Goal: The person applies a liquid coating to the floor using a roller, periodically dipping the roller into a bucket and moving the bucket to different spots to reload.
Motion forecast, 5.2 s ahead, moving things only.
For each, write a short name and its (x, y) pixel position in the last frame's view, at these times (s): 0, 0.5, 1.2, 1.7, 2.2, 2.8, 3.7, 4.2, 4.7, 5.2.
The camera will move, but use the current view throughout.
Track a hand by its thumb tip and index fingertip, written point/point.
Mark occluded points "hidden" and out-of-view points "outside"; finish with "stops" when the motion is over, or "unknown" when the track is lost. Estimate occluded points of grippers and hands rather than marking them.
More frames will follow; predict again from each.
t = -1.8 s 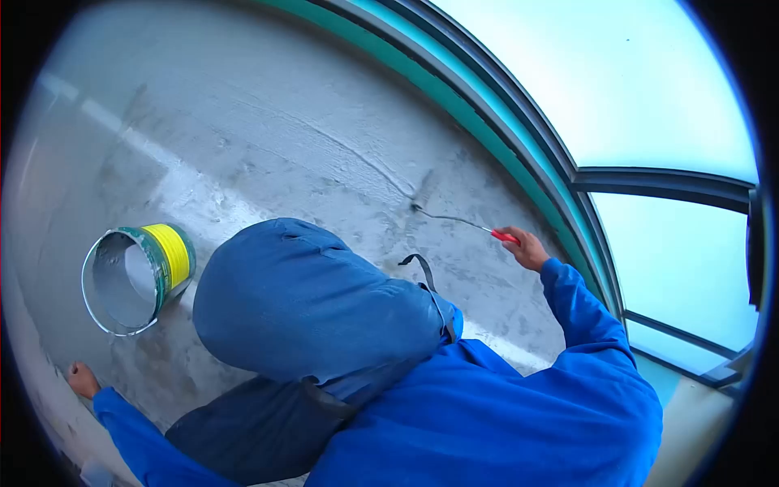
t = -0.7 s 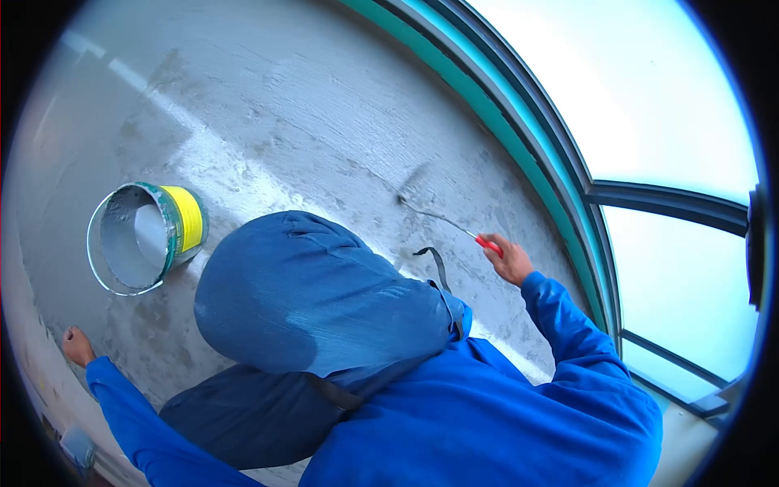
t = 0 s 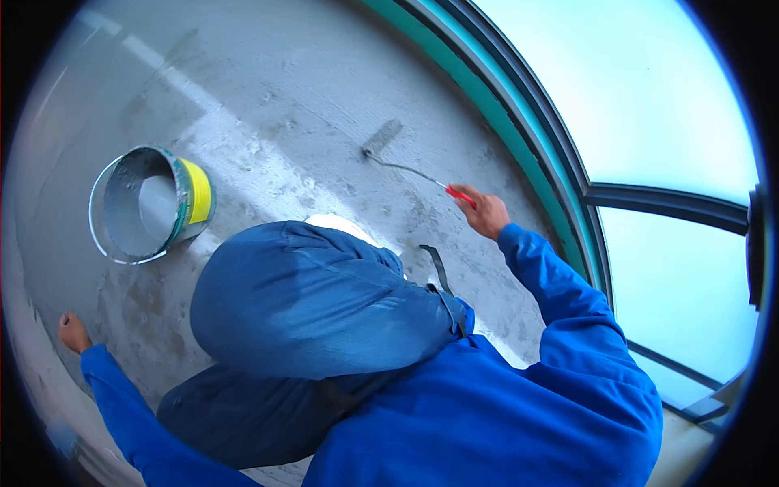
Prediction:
paint roller with red handle: (408, 169) (251, 61) (384, 68) (208, 30) (160, 21) (278, 105) (143, 21) (183, 50) (340, 157) (356, 142)
left hand: (69, 311)/(65, 312) (70, 293)/(68, 290) (60, 243)/(58, 240) (88, 419)/(85, 421) unknown
right hand: (461, 202)/(456, 189) (293, 70)/(295, 61) (442, 80)/(436, 71) (248, 24)/(246, 19) (175, 17)/(177, 16) (325, 126)/(323, 115) (161, 20)/(162, 17) (217, 60)/(217, 51) (392, 193)/(388, 174) (412, 177)/(408, 161)

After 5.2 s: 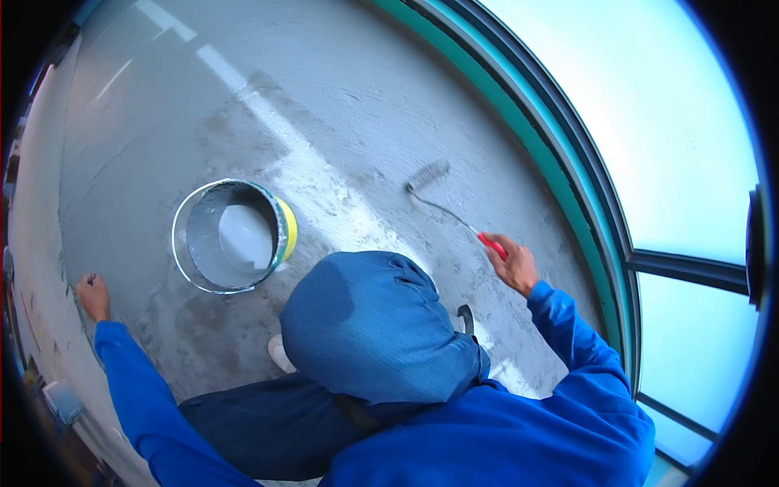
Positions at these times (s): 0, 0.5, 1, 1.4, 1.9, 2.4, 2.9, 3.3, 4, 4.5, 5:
paint roller with red handle: (444, 211) (299, 61) (260, 25) (295, 59) (439, 198) (529, 286) (437, 165) (324, 52) (388, 104) (525, 269) (483, 173)
left hand: (94, 277)/(91, 274) (94, 297)/(90, 295) (102, 343)/(96, 340) (96, 328)/(91, 325) (96, 255)/(91, 249) (103, 256)/(99, 253) (98, 265)/(94, 261) (94, 288)/(89, 284) (94, 290)/(89, 288) (104, 260)/(100, 257) (100, 275)/(97, 274)
right hand: (490, 250)/(487, 235) (329, 65)/(329, 61) (275, 27)/(277, 24) (329, 66)/(328, 62) (488, 236)/(486, 222) (563, 319)/(561, 307) (485, 198)/(482, 189) (357, 60)/(356, 56) (435, 127)/(434, 119) (563, 300)/(560, 291) (530, 205)/(526, 198)

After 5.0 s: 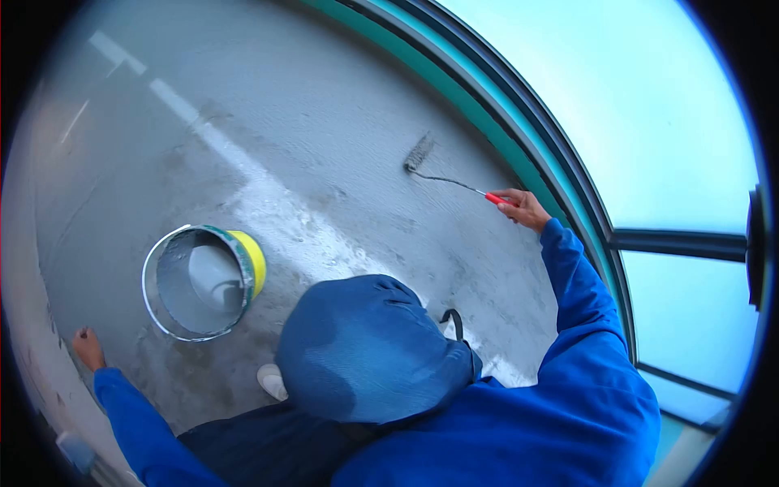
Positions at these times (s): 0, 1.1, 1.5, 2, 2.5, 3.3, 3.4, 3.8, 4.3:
paint roller with red handle: (447, 179) (283, 95) (441, 230) (475, 264) (288, 118) (220, 122) (211, 131) (187, 156) (187, 264)
green bucket with yellow label: (204, 281) (204, 281) (204, 281) (204, 281) (204, 281) (205, 293) (203, 297) (204, 322) (208, 301)
left hand: (87, 329)/(84, 328) (97, 362)/(93, 361) (91, 308)/(87, 305) (94, 325)/(91, 323) (123, 278)/(136, 287) (160, 298)/(162, 314) (161, 297)/(164, 310) (170, 319)/(177, 328) (180, 329)/(181, 334)
right hand: (500, 206)/(495, 198) (327, 103)/(327, 96) (490, 265)/(488, 254) (521, 295)/(519, 282) (334, 132)/(333, 123) (274, 142)/(274, 138) (260, 144)/(261, 146) (235, 169)/(228, 163) (214, 230)/(193, 237)

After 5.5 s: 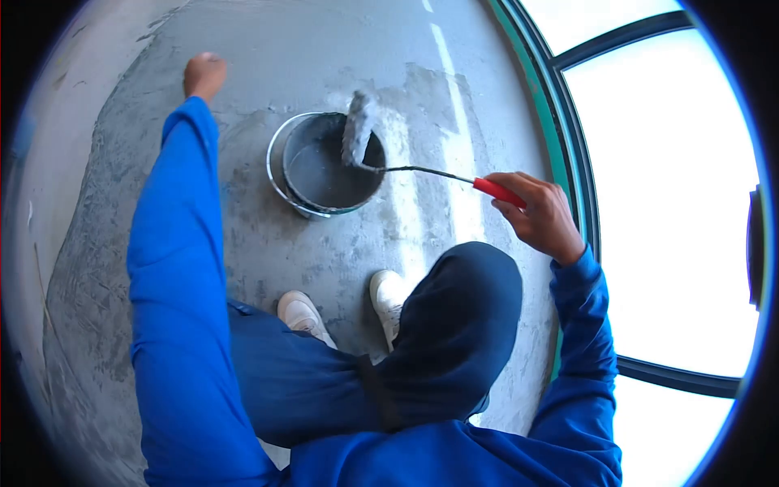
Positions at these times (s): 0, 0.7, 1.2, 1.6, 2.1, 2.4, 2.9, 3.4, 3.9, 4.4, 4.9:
paint roller with red handle: (420, 169) (480, 158) (500, 291) (515, 192) (368, 176) (351, 176) (407, 167) (499, 154) (503, 256) (532, 186) (374, 170)
left hand: (220, 61)/(215, 58) (159, 76)/(154, 71) (203, 76)/(197, 71) (198, 84)/(193, 83) (194, 74)/(189, 73) (190, 76)/(184, 72) (190, 83)/(182, 81) (160, 102)/(153, 98) (175, 99)/(167, 96) (190, 89)/(184, 87) (180, 88)/(174, 89)
right hand: (500, 201)/(494, 180) (493, 199)/(495, 194) (518, 331)/(519, 324) (574, 228)/(573, 213) (432, 149)/(427, 141) (390, 157)/(391, 153) (484, 176)/(478, 160) (525, 190)/(527, 183) (516, 297)/(518, 291) (584, 223)/(585, 210) (444, 148)/(434, 138)

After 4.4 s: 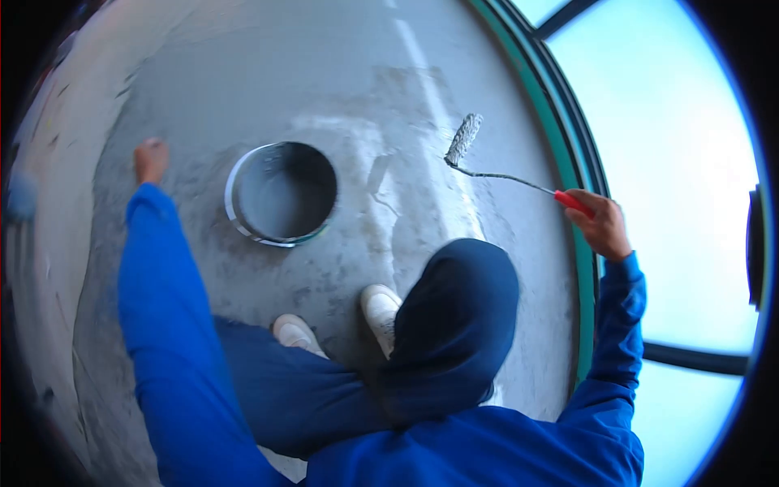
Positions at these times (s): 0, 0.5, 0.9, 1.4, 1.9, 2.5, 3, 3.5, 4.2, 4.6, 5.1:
paint roller with red handle: (505, 177) (311, 197) (298, 205) (387, 155) (441, 157) (485, 239) (329, 195) (298, 208) (426, 148) (449, 169) (484, 293)
left hand: (161, 143)/(156, 141) (148, 146)/(145, 146) (144, 148)/(140, 148) (144, 153)/(139, 151) (136, 160)/(132, 160) (154, 153)/(150, 153) (144, 157)/(142, 157) (141, 155)/(139, 154) (136, 164)/(130, 163) (132, 163)/(127, 162) (153, 154)/(149, 155)
right hand: (571, 210)/(571, 194) (373, 160)/(363, 152) (340, 180)/(336, 176) (484, 177)/(478, 153) (468, 188)/(469, 184) (526, 279)/(530, 268) (418, 179)/(403, 162) (336, 184)/(333, 181) (499, 179)/(498, 161) (476, 199)/(477, 192) (505, 335)/(510, 325)

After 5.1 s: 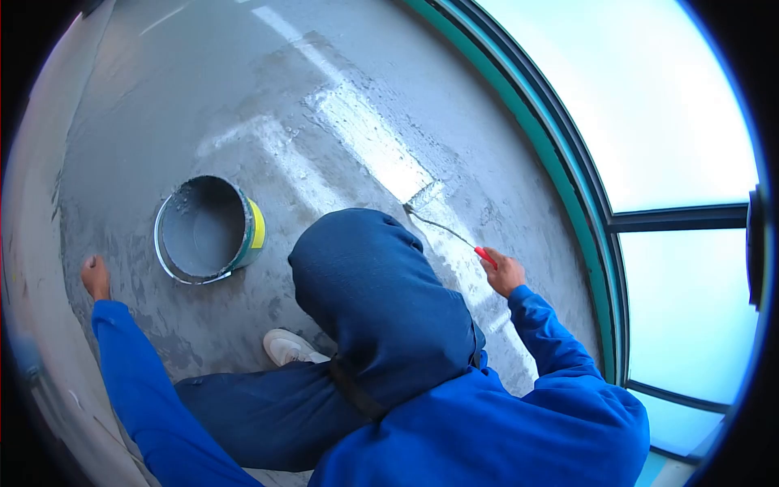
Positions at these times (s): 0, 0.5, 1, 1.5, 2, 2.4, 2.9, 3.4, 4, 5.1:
paint roller with red handle: (444, 228) (298, 142) (212, 233) (216, 229) (273, 131) (313, 140) (380, 181) (202, 208) (219, 203) (289, 121)
left hand: (97, 255)/(95, 257) (88, 263)/(85, 263) (86, 261)/(84, 261) (86, 258)/(86, 259) (89, 265)/(86, 266) (86, 269)/(84, 270) (93, 259)/(91, 259) (100, 269)/(99, 267) (87, 283)/(89, 283) (80, 289)/(80, 289)
right hand: (484, 262)/(486, 250) (402, 116)/(388, 95) (229, 185)/(220, 184) (242, 181)/(234, 180) (355, 125)/(350, 107) (357, 159)/(358, 151) (445, 199)/(439, 182) (255, 142)/(241, 138) (227, 191)/(226, 187) (333, 133)/(334, 124)

